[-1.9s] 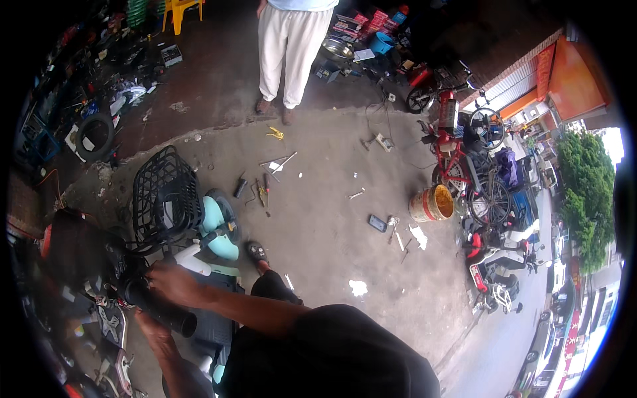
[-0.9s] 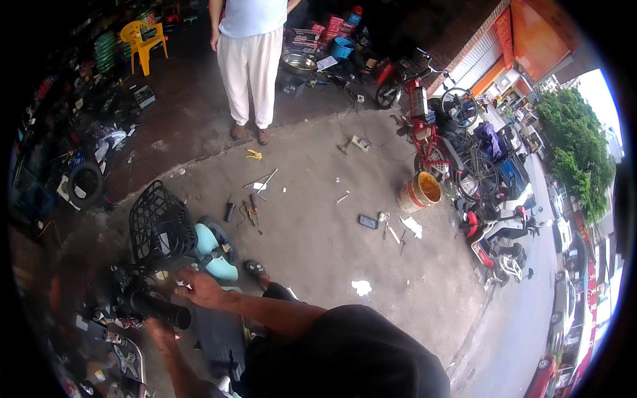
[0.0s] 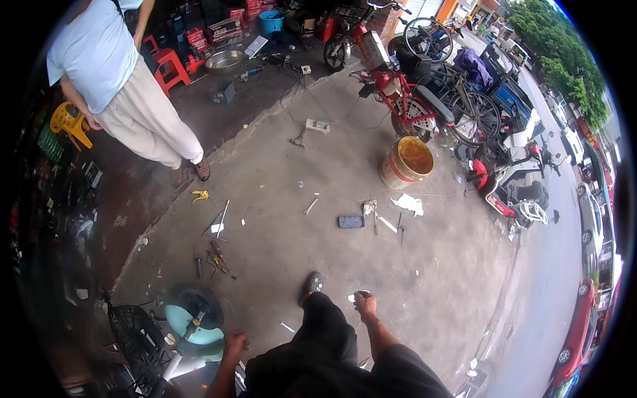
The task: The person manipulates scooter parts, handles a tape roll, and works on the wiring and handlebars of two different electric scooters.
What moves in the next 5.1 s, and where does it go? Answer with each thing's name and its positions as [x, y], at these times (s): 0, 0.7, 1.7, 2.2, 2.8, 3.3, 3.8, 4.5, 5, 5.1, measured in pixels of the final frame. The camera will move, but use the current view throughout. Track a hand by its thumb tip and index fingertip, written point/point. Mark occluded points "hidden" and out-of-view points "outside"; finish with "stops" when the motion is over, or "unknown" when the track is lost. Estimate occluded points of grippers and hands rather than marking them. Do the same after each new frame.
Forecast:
dark grey charger with green display: hidden [369, 87] [369, 87] [367, 84] [351, 71] [365, 66] [378, 59] [380, 73] stops
left hand: [244, 336]/[244, 333] [266, 193]/[264, 194] [351, 117]/[343, 113] [355, 121]/[345, 116] [355, 113]/[347, 108] [348, 90]/[336, 88] [377, 60]/[371, 66] [383, 73]/[371, 72] stops
right hand: [355, 295]/[353, 296] [387, 176]/[384, 183] [368, 97]/[374, 103] [364, 87]/[368, 92] [354, 77]/[352, 80] [366, 71]/[364, 76] [393, 56]/[393, 62] [390, 87]/[390, 90] [393, 94]/[394, 95] [393, 94]/[394, 96]

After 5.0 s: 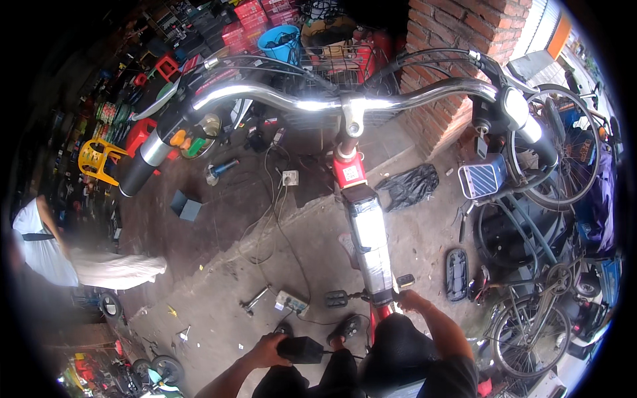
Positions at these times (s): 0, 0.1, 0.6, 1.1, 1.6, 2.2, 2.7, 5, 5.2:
dark grey charger with green display: [301, 349] [300, 349] [302, 344] [303, 342] [296, 339] [167, 295] [165, 266] [230, 251] [230, 251]
long black battery charger: [419, 386] [419, 386] [419, 386] [419, 386] [391, 394] [139, 356] [165, 236] [246, 210] [246, 210]
white power strip with blue sockets: [292, 302] [292, 302] [292, 302] [292, 302] [292, 302] [292, 302] [292, 302] [280, 279] [283, 277]
left hand: [292, 364]/[289, 338] [292, 363]/[289, 338] [293, 363]/[291, 336] [292, 358]/[297, 334] [285, 353]/[290, 326] [169, 301]/[172, 291] [166, 268]/[166, 262] [276, 274]/[273, 270] [274, 274]/[264, 263]
right hand: [395, 306]/[396, 306] [395, 306]/[397, 305] [394, 302]/[401, 300] [451, 362]/[480, 351] [418, 394]/[431, 381] [148, 368]/[164, 350] [160, 232]/[187, 229] [281, 282]/[280, 272] [289, 285]/[295, 278]

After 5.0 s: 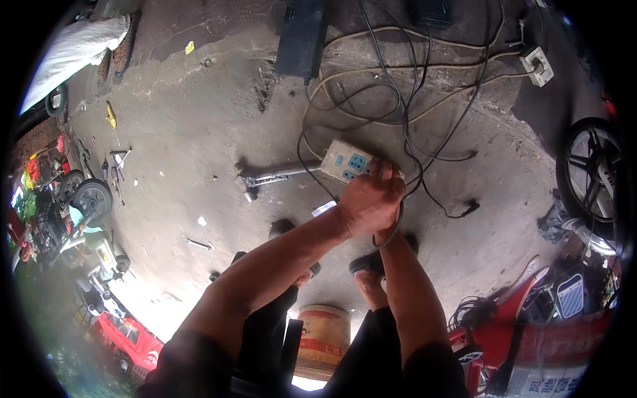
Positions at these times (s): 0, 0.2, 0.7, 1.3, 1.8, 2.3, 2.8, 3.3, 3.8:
white power strip with blue sockets: [358, 166] [372, 172] [364, 167] [371, 182] stops
red electric bicycle: [547, 348] [547, 348] [547, 348] [547, 348] [547, 348] [562, 332] [555, 346] [548, 334] [549, 333]
left hand: [395, 193]/[398, 180] [376, 170]/[374, 132] [354, 180]/[358, 156] unknown
right hand: [362, 181]/[375, 162] [368, 189]/[384, 183] [354, 172]/[385, 159] unknown

